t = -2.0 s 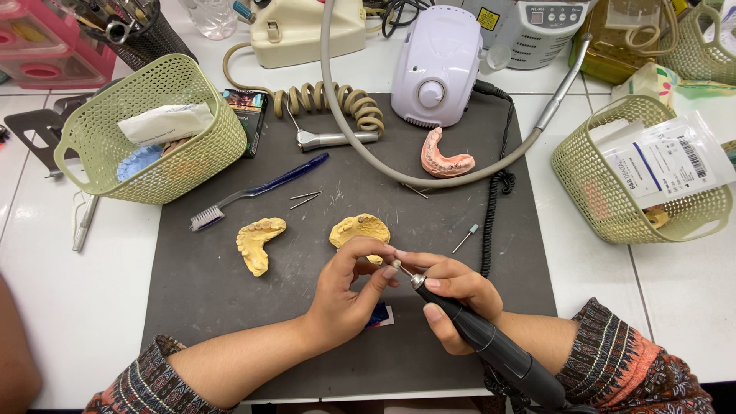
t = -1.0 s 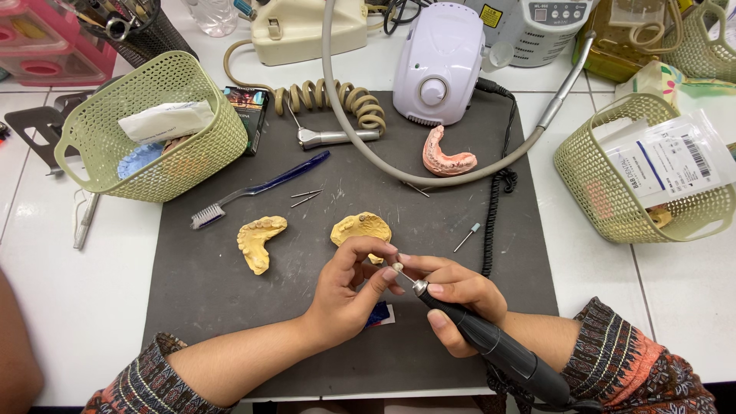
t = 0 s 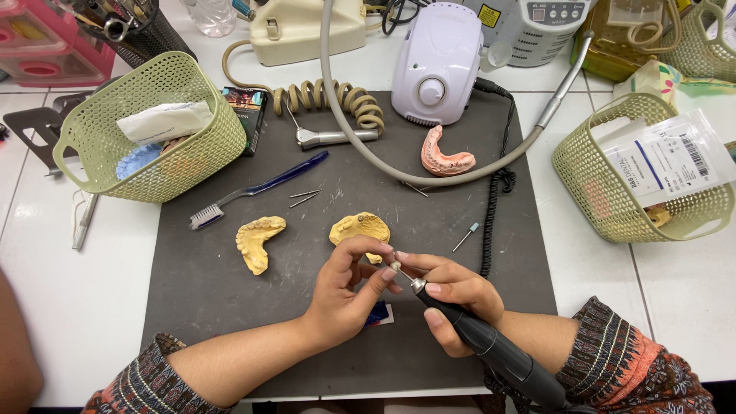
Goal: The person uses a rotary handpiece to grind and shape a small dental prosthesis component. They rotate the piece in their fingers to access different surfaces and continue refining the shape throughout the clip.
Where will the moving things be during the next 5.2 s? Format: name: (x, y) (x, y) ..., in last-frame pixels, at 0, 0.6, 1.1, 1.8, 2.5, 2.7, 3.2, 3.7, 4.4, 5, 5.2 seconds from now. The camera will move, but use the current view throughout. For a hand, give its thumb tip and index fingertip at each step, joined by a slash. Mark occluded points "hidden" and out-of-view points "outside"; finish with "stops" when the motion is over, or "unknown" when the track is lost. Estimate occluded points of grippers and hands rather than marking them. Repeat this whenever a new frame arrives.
left hand: (390, 274)/(389, 251) (392, 275)/(390, 252) (391, 274)/(390, 249) (389, 266)/(392, 252) (389, 268)/(390, 252) (389, 270)/(392, 255) (388, 270)/(395, 258) (388, 270)/(394, 259) (390, 273)/(388, 262) stops

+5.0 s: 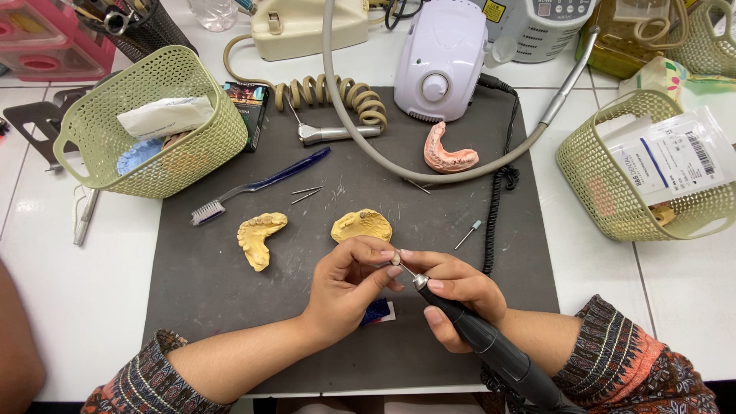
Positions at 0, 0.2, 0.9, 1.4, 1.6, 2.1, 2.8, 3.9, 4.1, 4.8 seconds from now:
left hand: (391, 272)/(388, 261) (393, 274)/(388, 263) (393, 274)/(388, 262) (394, 265)/(392, 248) (393, 264)/(393, 247) (390, 262)/(392, 243) (392, 264)/(401, 239) (393, 274)/(391, 263) stops

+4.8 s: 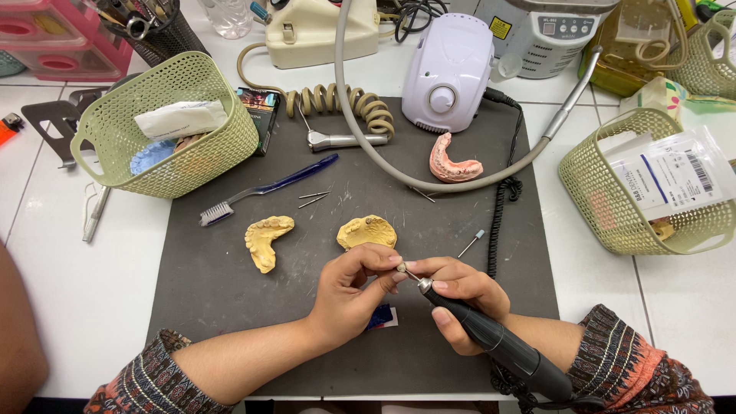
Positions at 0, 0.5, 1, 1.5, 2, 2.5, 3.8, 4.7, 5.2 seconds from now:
black rotary handpiece: (495, 338) (496, 336) (496, 339) (496, 338) (496, 339) (496, 342) (488, 354) stops
right hand: (438, 308)/(442, 288) (440, 304)/(444, 285) (439, 308)/(442, 287) (442, 307)/(444, 286) (440, 311)/(442, 290) (439, 312)/(444, 293) (435, 319)/(441, 299) stops

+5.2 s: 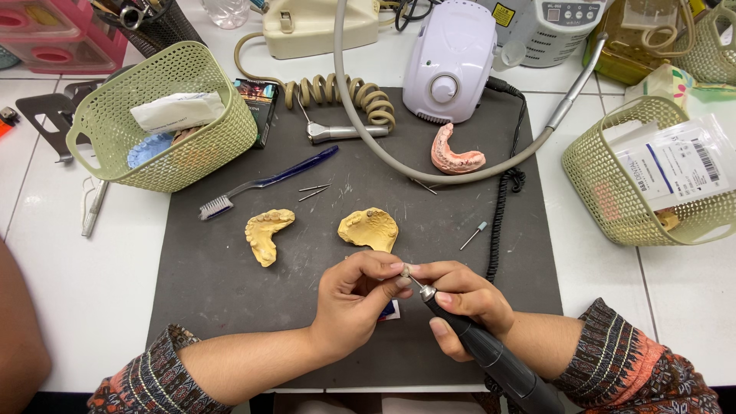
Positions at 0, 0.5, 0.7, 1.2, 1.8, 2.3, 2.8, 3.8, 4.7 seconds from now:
left hand: (400, 281)/(399, 274) (401, 282)/(400, 275) (401, 282)/(400, 275) (401, 284)/(399, 277) (400, 277)/(400, 264) stops
right hand: (434, 318)/(442, 297) (434, 317)/(441, 297) (435, 317)/(442, 297) (437, 319)/(444, 300) (445, 310)/(455, 285) (436, 307)/(443, 288) (443, 311)/(448, 289) stops

